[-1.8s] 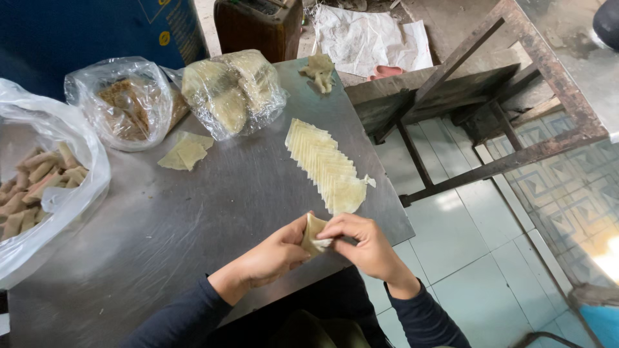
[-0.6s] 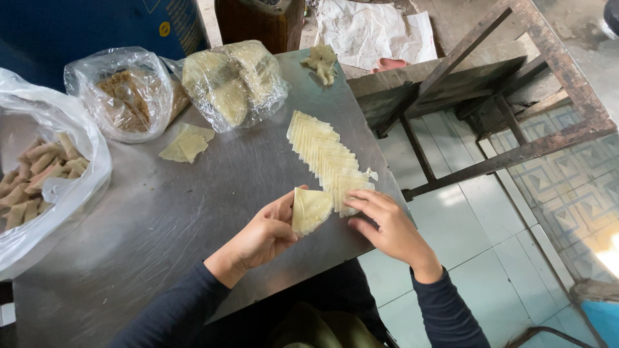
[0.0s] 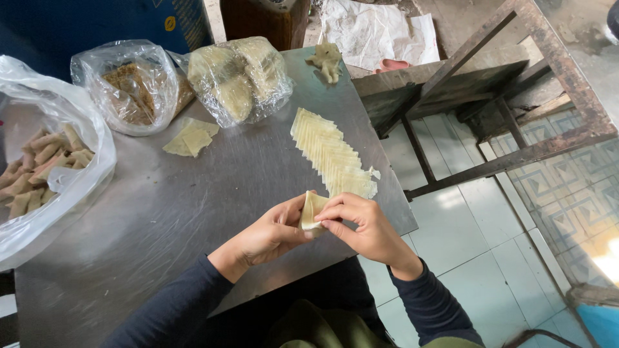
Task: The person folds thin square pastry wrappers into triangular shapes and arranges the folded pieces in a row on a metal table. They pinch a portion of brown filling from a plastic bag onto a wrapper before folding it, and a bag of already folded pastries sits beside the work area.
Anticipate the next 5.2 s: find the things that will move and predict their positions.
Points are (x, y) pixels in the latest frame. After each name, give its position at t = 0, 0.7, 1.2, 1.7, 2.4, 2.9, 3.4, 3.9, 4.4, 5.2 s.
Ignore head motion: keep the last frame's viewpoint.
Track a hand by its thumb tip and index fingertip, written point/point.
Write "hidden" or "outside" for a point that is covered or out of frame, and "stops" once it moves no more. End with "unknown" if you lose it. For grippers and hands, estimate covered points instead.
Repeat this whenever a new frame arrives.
stack of thin pastry wrappers: (312, 212) (312, 209) (313, 211) (308, 204) (311, 203) (326, 212) (331, 219) (313, 203) (322, 203) (333, 209)
thin square pastry wrapper: hidden (314, 201) (330, 199) (372, 170) (358, 196) (361, 193) hidden hidden hidden hidden
thin square pastry wrapper: hidden hidden hidden hidden hidden hidden (351, 196) (360, 198) (364, 203) hidden
left hand: (309, 235)/(326, 198) (310, 220)/(315, 187) (313, 213)/(316, 185) (303, 203)/(309, 178) (300, 220)/(304, 179) (310, 244)/(324, 186) (314, 246)/(327, 193) (303, 227)/(306, 179) (314, 225)/(315, 179) (333, 217)/(329, 188)
right hand: (326, 223)/(319, 219) (327, 209)/(324, 210) (337, 198)/(331, 196) (383, 185)/(379, 176) (367, 212)/(352, 202) (338, 244)/(339, 222) (368, 192)/(363, 192) (372, 214)/(360, 204) (369, 225)/(356, 212) (347, 230)/(345, 213)

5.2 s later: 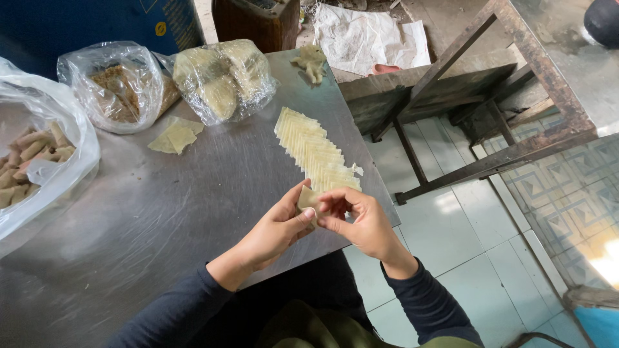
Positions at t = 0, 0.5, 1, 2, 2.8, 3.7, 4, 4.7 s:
stack of thin pastry wrappers: (310, 201) (312, 201) (313, 199) (297, 200) (301, 200) (303, 202) (319, 218) (304, 211)
thin square pastry wrapper: hidden hidden (317, 212) (345, 198) (342, 198) hidden hidden hidden
thin square pastry wrapper: hidden hidden hidden hidden (389, 169) (346, 201) hidden hidden
left hand: (310, 210)/(309, 183) (312, 211)/(310, 181) (309, 219)/(311, 184) (288, 198)/(296, 176) (294, 199)/(300, 176) (287, 189)/(304, 177) (294, 195)/(324, 192) (307, 212)/(308, 186)
right hand: (323, 221)/(321, 204) (324, 212)/(316, 212) (328, 208)/(324, 208) (353, 219)/(339, 213) (393, 171)/(391, 165) (341, 224)/(337, 211) (332, 213)/(341, 186) (339, 206)/(340, 203)

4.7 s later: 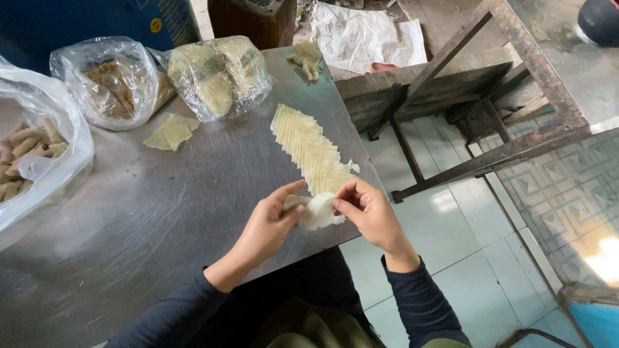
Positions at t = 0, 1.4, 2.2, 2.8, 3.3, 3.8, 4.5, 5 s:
stack of thin pastry wrappers: (300, 207) (322, 213) (344, 211) hidden hidden hidden hidden hidden
thin square pastry wrapper: (322, 209) (345, 204) hidden hidden hidden hidden hidden hidden
left hand: (303, 208)/(304, 182) (317, 217)/(321, 182) (335, 223)/(331, 195) (336, 222)/(324, 198) (340, 215)/(309, 181) (340, 209)/(300, 174) (354, 204)/(308, 163) (359, 213)/(307, 163)
right hand: (335, 202)/(336, 199) (358, 189)/(360, 171) (360, 200)/(360, 193) (354, 99)/(332, 80) (317, 76)/(307, 67) (342, 95)/(332, 83) (370, 195)/(343, 195) (377, 176)/(340, 179)

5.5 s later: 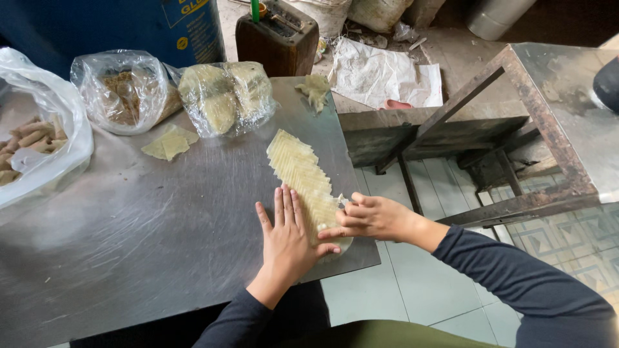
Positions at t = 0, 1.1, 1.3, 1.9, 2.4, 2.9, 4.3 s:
left hand: (341, 249)/(290, 192) (330, 243)/(283, 183) (331, 245)/(287, 184) (320, 236)/(285, 175) (320, 223)/(286, 174) (316, 215)/(286, 174) (313, 207)/(281, 168)
right hand: (351, 214)/(317, 236) (343, 218)/(303, 198) (339, 207)/(305, 188) (336, 187)/(310, 188) (342, 192)/(305, 200) (330, 172)/(298, 185) (324, 167)/(292, 171)

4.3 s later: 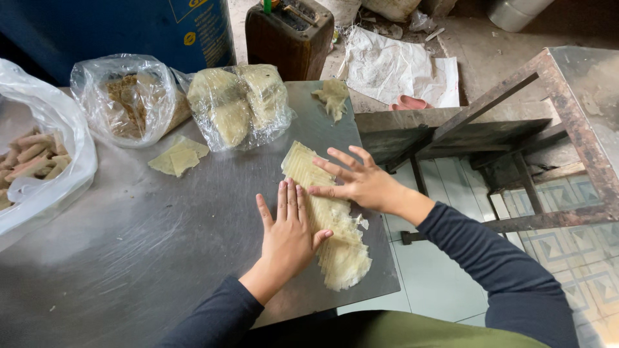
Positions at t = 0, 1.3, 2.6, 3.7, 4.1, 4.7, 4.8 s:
left hand: (331, 231)/(297, 187) (324, 217)/(290, 177) stops
right hand: (343, 186)/(309, 191) (363, 141)/(338, 134) (342, 174)/(305, 168) (321, 133)/(291, 135) (325, 142)/(300, 134) (322, 152)/(292, 150) (323, 147)/(290, 145)

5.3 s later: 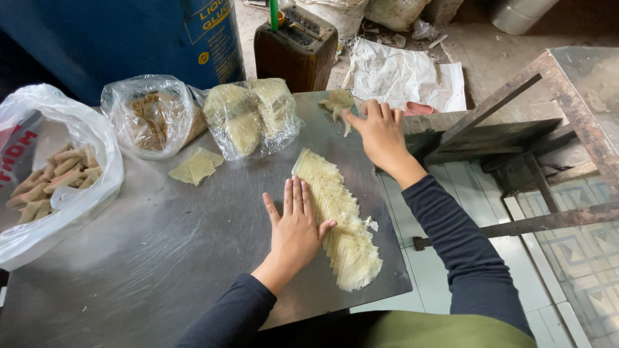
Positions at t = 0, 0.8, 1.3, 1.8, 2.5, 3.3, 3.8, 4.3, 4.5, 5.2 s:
thin square pastry wrapper: hidden hidden hidden hidden hidden (366, 269) (368, 270) (379, 241) (316, 232) (191, 215)
left hand: (335, 220)/(301, 183) (335, 220)/(301, 183) (334, 220)/(301, 183) (335, 220)/(302, 183) (343, 288)/(336, 279) (347, 297)/(343, 288) (338, 287)/(347, 276) (341, 286)/(345, 274) (288, 246)/(312, 245) (179, 199)/(164, 186)
right hand: (365, 127)/(344, 115) (325, 154)/(302, 150) (327, 159)/(308, 151) (340, 168)/(321, 156) (389, 281)/(356, 278) (399, 273)/(396, 264) (389, 264)/(391, 263) (391, 221)/(392, 217) (334, 212)/(335, 209) (197, 172)/(197, 162)

